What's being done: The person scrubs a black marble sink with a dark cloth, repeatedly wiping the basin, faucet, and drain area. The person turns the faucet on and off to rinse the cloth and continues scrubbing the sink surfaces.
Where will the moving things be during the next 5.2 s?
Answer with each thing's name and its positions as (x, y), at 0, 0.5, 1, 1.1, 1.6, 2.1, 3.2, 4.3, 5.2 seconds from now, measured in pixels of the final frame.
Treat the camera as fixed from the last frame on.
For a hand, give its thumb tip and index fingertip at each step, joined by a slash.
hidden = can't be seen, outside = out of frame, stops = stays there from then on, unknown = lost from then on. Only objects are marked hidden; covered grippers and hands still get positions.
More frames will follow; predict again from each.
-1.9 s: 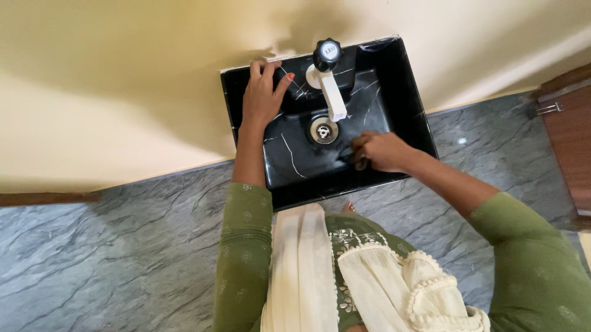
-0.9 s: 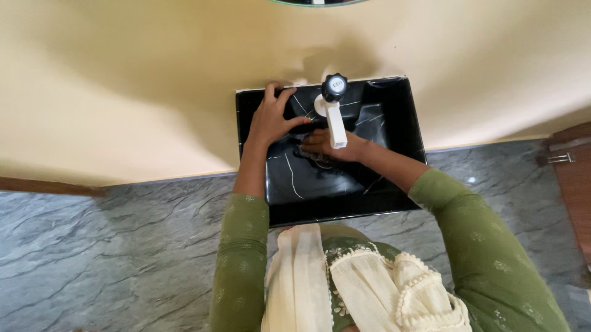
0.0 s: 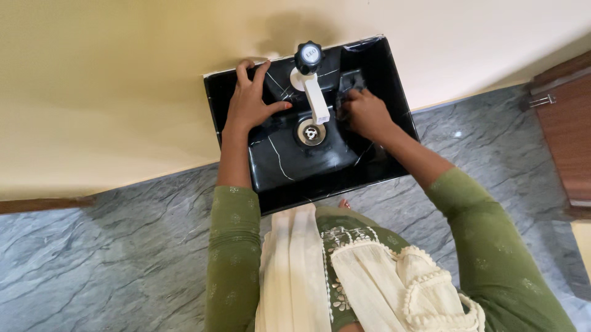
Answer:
dark cloth: (345, 104) (351, 93) (362, 131) (366, 137) (260, 133) (256, 164) hidden (330, 119) (354, 122)
left hand: (289, 109)/(265, 62) (290, 105)/(267, 59) (279, 80)/(267, 64) (269, 70)/(263, 68) (272, 76)/(266, 71) (264, 80)/(261, 76) (261, 70)/(262, 69) (288, 109)/(258, 61) (291, 105)/(262, 56)
right hand: (350, 118)/(345, 111) (355, 95)/(353, 88) (376, 134)/(373, 129) (376, 145)/(378, 136) (273, 142)/(267, 128) (274, 170)/(252, 169) (251, 117)/(251, 113) (335, 118)/(330, 112) (367, 122)/(357, 118)

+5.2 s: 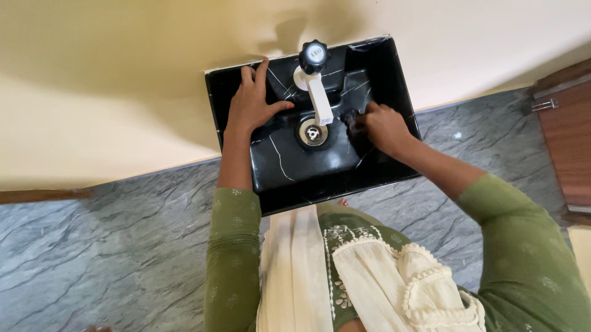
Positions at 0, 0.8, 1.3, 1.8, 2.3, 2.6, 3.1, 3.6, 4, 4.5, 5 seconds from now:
dark cloth: (355, 126) (353, 152) (353, 88) (347, 157) (264, 160) (324, 174) (314, 188) (232, 129) (247, 172) (348, 171) (250, 104)
left hand: (292, 109)/(264, 59) (293, 108)/(264, 59) (293, 111)/(266, 62) (273, 91)/(257, 69) (244, 69)/(222, 70) (245, 65)/(222, 63) (205, 185)/(219, 155) (217, 229)/(217, 181) (228, 220)/(232, 182) (260, 226)/(263, 200) (282, 220)/(267, 214)
right hand: (367, 127)/(357, 123) (369, 162)/(358, 156) (364, 91)/(359, 86) (364, 167)/(351, 158) (270, 171)/(260, 161) (342, 181)/(329, 177) (336, 189)/(320, 183) (245, 129)/(234, 122) (269, 169)/(254, 167) (366, 172)/(355, 170) (246, 116)/(239, 103)

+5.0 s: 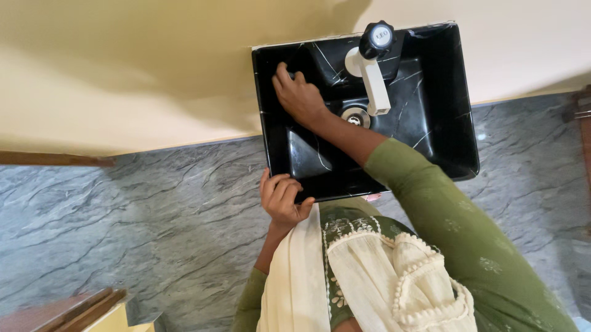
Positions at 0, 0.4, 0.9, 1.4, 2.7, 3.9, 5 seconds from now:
dark cloth: (290, 76) (316, 142) (403, 84) (372, 126) (394, 155) (326, 165) (304, 150)
left hand: (315, 196)/(299, 189) (312, 189)/(300, 185) (306, 184)/(301, 182) (300, 185)/(300, 187) (317, 179)/(312, 181) (297, 224)/(283, 168) (306, 218)/(288, 178)
right hand: (284, 88)/(279, 74) (329, 151)/(309, 140) (412, 94)/(404, 82) (380, 147)/(372, 136) (405, 168)/(392, 164) (322, 194)/(319, 185) (317, 171)/(309, 171)

